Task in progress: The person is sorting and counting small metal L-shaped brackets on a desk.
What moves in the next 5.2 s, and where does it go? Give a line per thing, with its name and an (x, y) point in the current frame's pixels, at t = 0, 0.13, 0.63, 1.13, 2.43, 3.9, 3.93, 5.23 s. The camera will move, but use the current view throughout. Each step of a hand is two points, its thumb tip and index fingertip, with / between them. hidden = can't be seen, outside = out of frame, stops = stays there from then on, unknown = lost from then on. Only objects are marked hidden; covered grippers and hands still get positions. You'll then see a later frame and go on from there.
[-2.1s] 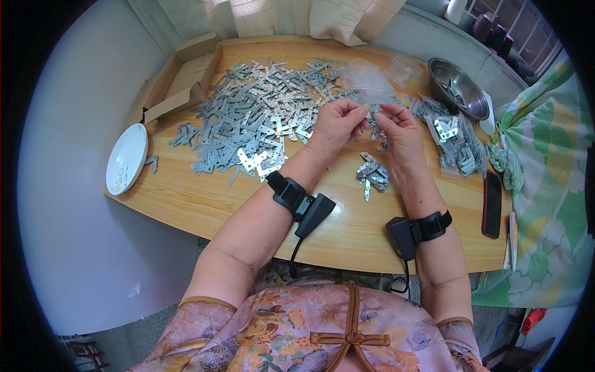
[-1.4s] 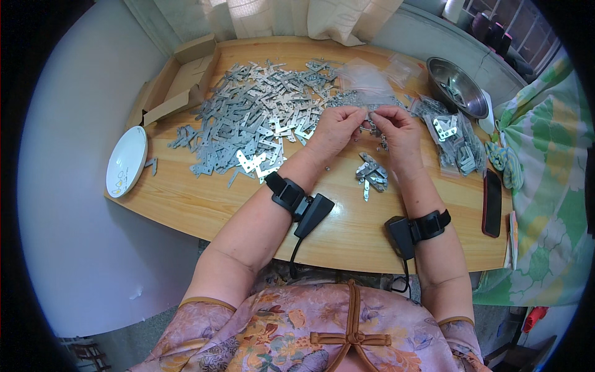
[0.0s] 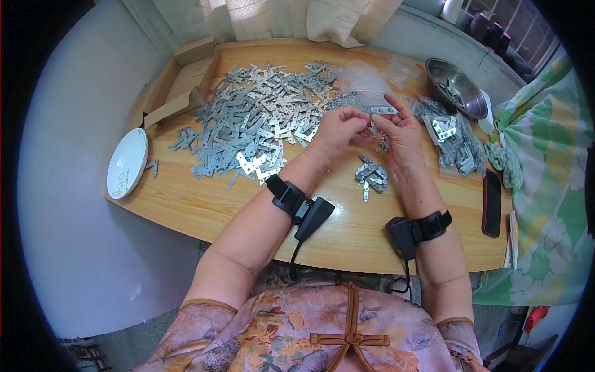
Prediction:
left hand: (368, 116)/(368, 119) (360, 106)/(361, 111) (362, 106)/(364, 108) (364, 108)/(374, 111) stops
right hand: (375, 117)/(384, 96) (371, 122)/(380, 98) (375, 114)/(391, 88) (372, 116)/(380, 102) (374, 117)/(379, 112) (374, 122)/(377, 118) stops

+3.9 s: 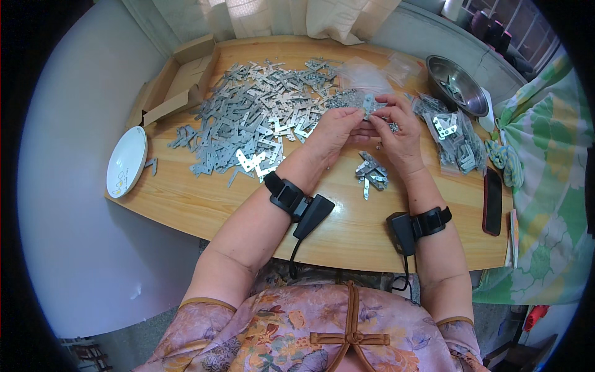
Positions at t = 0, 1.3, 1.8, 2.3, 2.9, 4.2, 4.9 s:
left hand: (363, 109)/(375, 116) (364, 109)/(375, 116) (360, 103)/(370, 111) (361, 102)/(372, 113) (360, 104)/(371, 112) (358, 103)/(360, 108) (360, 104)/(362, 108)

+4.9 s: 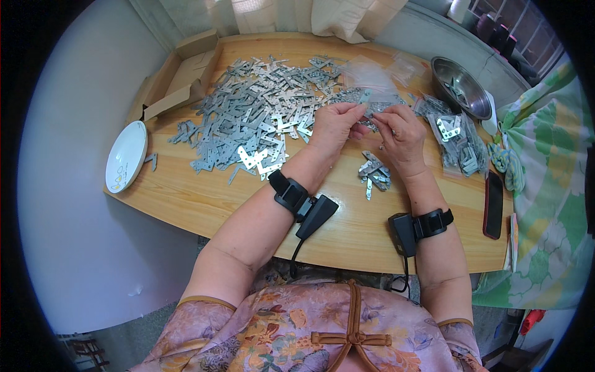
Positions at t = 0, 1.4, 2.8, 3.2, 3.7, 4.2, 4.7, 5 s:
L-shaped metal bracket: (365, 106) (371, 105) (377, 99) (377, 99) (378, 100) (381, 101) (385, 106) (385, 106)
left hand: (364, 106)/(367, 109) (368, 107)/(372, 108) (376, 111)/(381, 105) (376, 111)/(382, 104) (376, 112)/(382, 105) (379, 114)/(386, 105) (377, 115)/(380, 105) (376, 115)/(379, 105)
right hand: (379, 120)/(381, 117) (379, 117)/(375, 111) (386, 108)/(391, 110) (386, 108)/(388, 112) (391, 106)/(385, 109) (393, 105)/(385, 109) (392, 107)/(386, 118) (391, 105)/(383, 117)

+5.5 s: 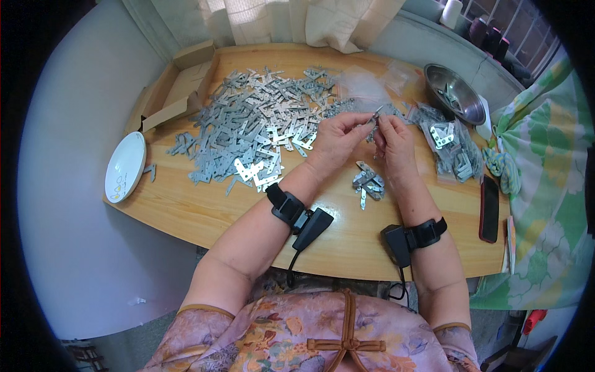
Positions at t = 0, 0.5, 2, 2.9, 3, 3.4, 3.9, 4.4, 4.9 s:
L-shaped metal bracket: (377, 114) (378, 116) (369, 114) (366, 111) (368, 112) (370, 149) (363, 169) (358, 163) (348, 159)
left hand: (369, 127)/(372, 117) (369, 126)/(373, 118) (365, 124)/(368, 120) (364, 122)/(368, 118) (365, 122)/(368, 117) (366, 138)/(369, 136) (363, 162)/(365, 161) (362, 157)/(362, 154) (318, 142)/(323, 135)
right hand: (383, 115)/(377, 125) (383, 117)/(374, 126) (374, 121)/(373, 129) (376, 120)/(366, 125) (381, 120)/(371, 126) (401, 117)/(391, 124) (391, 116)/(383, 125) (375, 125)/(373, 134) (369, 128)/(371, 133)

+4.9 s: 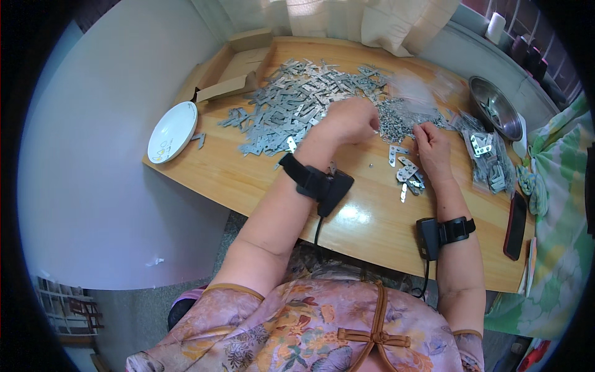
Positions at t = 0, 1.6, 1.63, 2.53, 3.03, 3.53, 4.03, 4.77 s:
L-shaped metal bracket: hidden (387, 107) (389, 108) (405, 118) (409, 118) (402, 120) (399, 107) (397, 115)
left hand: (368, 134)/(372, 128) (390, 110)/(384, 108) (396, 113)/(390, 111) (402, 112)/(398, 111) (406, 114)/(405, 115) (399, 113)/(403, 122) (397, 110)/(402, 108) (400, 116)/(405, 118)
right hand: (415, 128)/(417, 134) (410, 130)/(408, 134) (409, 130)/(407, 134) (410, 128)/(407, 135) (415, 126)/(410, 130) (416, 140)/(416, 138) (400, 141)/(405, 138) (414, 134)/(417, 132)

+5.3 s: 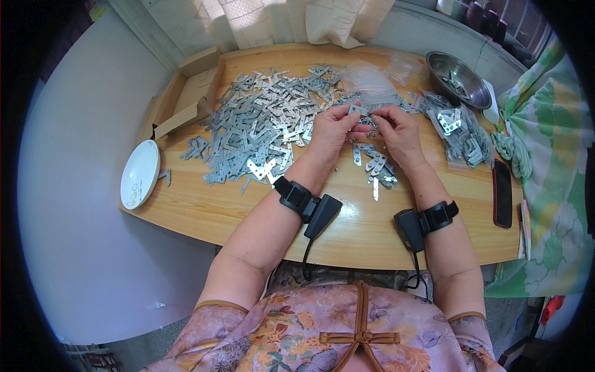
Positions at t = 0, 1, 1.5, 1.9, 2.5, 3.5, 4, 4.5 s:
left hand: (358, 112)/(360, 104) (360, 116)/(362, 110) (360, 115)/(363, 108) (364, 116)/(367, 109) (364, 113)/(368, 106) (362, 115)/(367, 109) stops

